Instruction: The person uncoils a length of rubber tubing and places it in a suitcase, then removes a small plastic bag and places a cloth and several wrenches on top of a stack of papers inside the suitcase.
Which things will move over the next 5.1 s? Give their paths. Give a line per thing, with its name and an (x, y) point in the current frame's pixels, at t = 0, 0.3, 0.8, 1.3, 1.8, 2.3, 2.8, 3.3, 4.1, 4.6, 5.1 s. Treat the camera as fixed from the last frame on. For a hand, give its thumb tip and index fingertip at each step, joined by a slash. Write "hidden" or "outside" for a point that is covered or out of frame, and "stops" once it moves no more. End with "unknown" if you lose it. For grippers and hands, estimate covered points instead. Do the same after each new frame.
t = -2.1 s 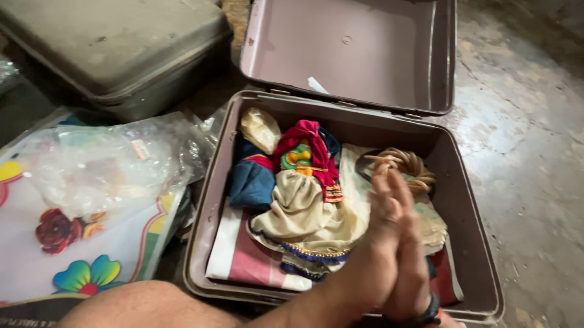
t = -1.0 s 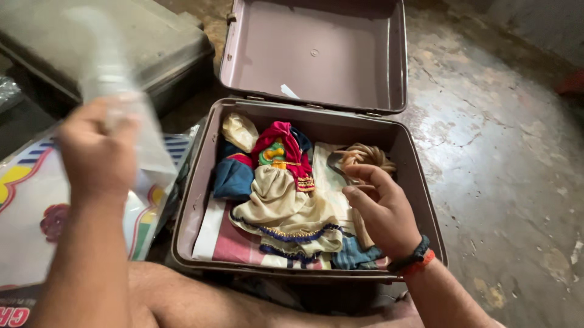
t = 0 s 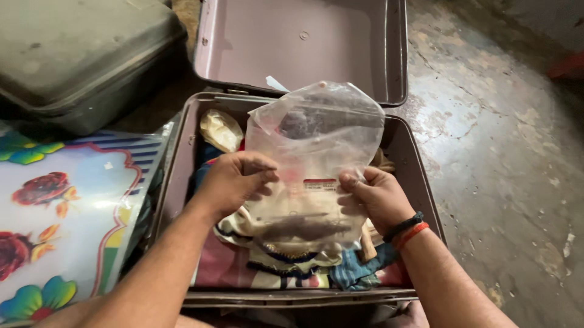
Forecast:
clear plastic bag: (310, 169) (315, 177) (315, 187) (313, 190) (312, 195) (315, 211) (319, 208) (316, 209) (312, 199) (313, 209) (310, 213)
left hand: (274, 174)/(275, 173) (271, 171)/(273, 174) (277, 150)/(265, 111) (280, 150)/(268, 138) (280, 157)/(295, 129) (308, 180)/(314, 164) (312, 185)/(312, 175) (309, 174)/(302, 166) (262, 149)/(269, 131) (268, 159)/(275, 166) (299, 186)/(296, 170)
right hand: (346, 176)/(343, 180) (358, 179)/(350, 170) (360, 173)/(348, 174) (352, 180)/(343, 174) (361, 180)/(353, 174) (334, 214)/(329, 194) (368, 182)/(342, 171) (365, 180)/(344, 145) (396, 172)/(388, 169) (397, 180)/(383, 179) (386, 187)/(363, 187)

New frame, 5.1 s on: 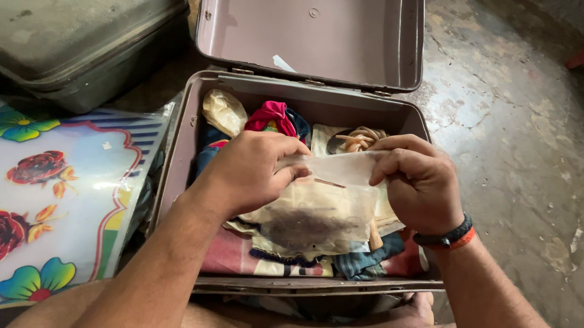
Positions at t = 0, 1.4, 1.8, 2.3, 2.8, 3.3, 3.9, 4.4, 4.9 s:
clear plastic bag: (319, 202) (307, 215) (307, 216) (306, 217) (310, 198) (323, 183) (333, 179) (335, 182) (312, 163)
left hand: (309, 173)/(306, 155) (310, 180)/(313, 170) (309, 181)/(311, 172) (314, 183)/(311, 172) (286, 166)/(295, 147) (281, 175)/(279, 168) (277, 161)/(287, 156) (294, 164)/(290, 141) (285, 162)/(280, 146)
right hand: (402, 178)/(377, 177) (316, 179)/(333, 164) (317, 177)/(332, 166) (318, 178)/(332, 172) (341, 171)/(350, 149) (378, 155)/(376, 141) (373, 168)/(365, 163) (380, 160)/(380, 156) (343, 171)/(362, 137)

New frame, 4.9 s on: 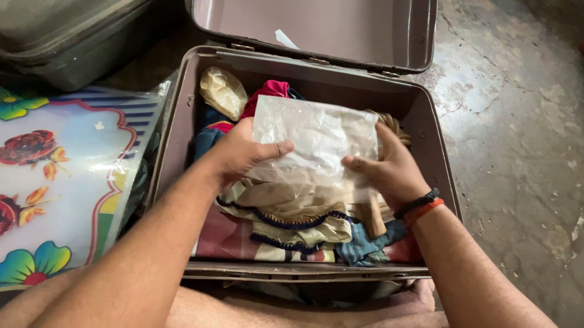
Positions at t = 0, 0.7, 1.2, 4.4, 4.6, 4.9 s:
clear plastic bag: (315, 148) (237, 212) (252, 219) (239, 253) stops
pack of floral placemats: (46, 184) (46, 184) (46, 184) outside (377, 32) (303, 159)
left hand: (288, 147)/(283, 129) (233, 190)/(211, 103) (239, 248)/(252, 176) unknown
right hand: (348, 157)/(368, 123) (280, 235)/(276, 172) (271, 229)/(265, 181) (454, 113)/(460, 89) (490, 127)/(490, 122) (403, 199)/(413, 160)

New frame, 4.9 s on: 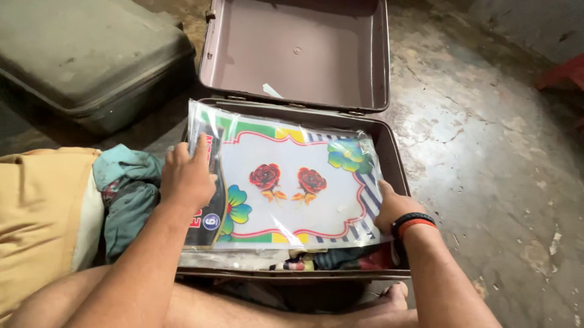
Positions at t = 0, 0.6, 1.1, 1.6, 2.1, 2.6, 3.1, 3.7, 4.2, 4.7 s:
pack of floral placemats: (283, 182) (291, 190) (289, 190) (280, 196) (282, 187) stops
teal cloth bag with red print: (128, 191) (128, 191) (128, 191) (128, 191) (138, 173) (138, 130) (297, 179) (261, 146) (295, 161) (304, 174)
left hand: (215, 178)/(199, 136) (246, 179)/(229, 139) (259, 178)/(247, 143) (156, 144)/(153, 136) (154, 193)/(124, 183) (161, 154)/(146, 140) (292, 203)/(287, 187) (236, 133)/(249, 121) (212, 131)/(224, 147) (271, 207)/(266, 194)
right hand: (381, 215)/(386, 180) (336, 176)/(358, 137) (316, 191)/(329, 166) (317, 193)/(330, 167) (322, 235)/(322, 206) (321, 233)/(318, 204) (323, 186)/(305, 194) (312, 223)/(304, 203) (391, 163)/(369, 147) (351, 206)/(341, 194)

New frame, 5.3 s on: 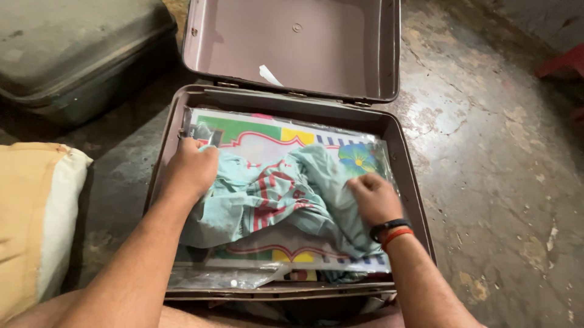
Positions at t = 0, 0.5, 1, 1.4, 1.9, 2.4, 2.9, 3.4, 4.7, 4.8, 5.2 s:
teal cloth bag with red print: (278, 199) (319, 173) (305, 188) (257, 177) (277, 174) (285, 156) (315, 131) (336, 128) (181, 147) (184, 146) (153, 127)
left hand: (210, 152)/(204, 150) (261, 165)/(239, 144) (266, 145)/(270, 143) (224, 97)/(229, 112) (255, 106)/(260, 118) (237, 87)/(240, 105) (192, 81)/(186, 95) (288, 150)/(266, 117) (119, 102)/(93, 82) (126, 100)/(85, 86) (261, 224)/(259, 198)
right hand: (352, 180)/(355, 186) (391, 137)/(390, 128) (335, 185)/(337, 156) (357, 184)/(352, 192) (260, 231)/(277, 258) (355, 182)/(344, 196) (480, 136)/(452, 116) (458, 122)/(476, 93) (315, 213)/(313, 206) (307, 218)/(305, 206) (319, 238)/(321, 231)

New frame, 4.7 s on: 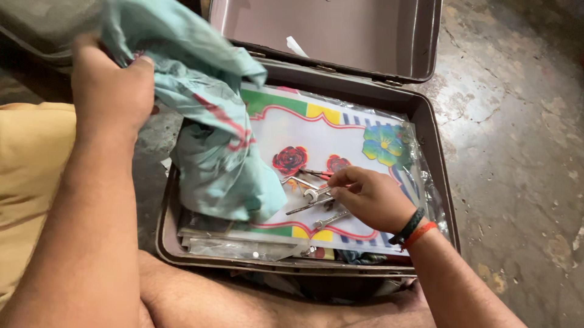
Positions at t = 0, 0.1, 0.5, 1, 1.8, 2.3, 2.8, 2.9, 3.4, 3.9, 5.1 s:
teal cloth bag with red print: (205, 114) (208, 114) (179, 90) (188, 116) (223, 97) (224, 126) (224, 126) (224, 126) (224, 126) (221, 135) (226, 128)
red-handled screwdriver: (319, 203) (317, 206) (321, 202) (320, 202) (349, 180) (321, 218) (346, 175) (350, 172) (348, 167) (389, 160) (344, 203)
bunch of wrenches and pliers: (315, 191) (315, 191) (315, 191) (315, 191) (315, 191) (315, 191) (315, 191) (315, 191) (315, 191) (315, 191) (327, 212)
left hand: (147, 59)/(121, 36) (154, 58)/(112, 40) (280, 200)/(280, 173) (246, 167)/(243, 159) (302, 134)/(299, 116) (331, 159)/(319, 178) (347, 203)/(331, 209) (347, 212)/(327, 214) (334, 210)/(326, 201) (261, 109)/(251, 79) (326, 169)/(332, 185)
right hand: (336, 194)/(333, 186) (328, 199)/(325, 186) (337, 219)/(339, 213) (337, 205)/(334, 199) (357, 161)/(342, 161) (318, 189)/(313, 195) (359, 158)/(354, 165) (360, 155)/(353, 161) (345, 175)/(335, 175) (400, 148)/(380, 160) (357, 202)/(340, 188)

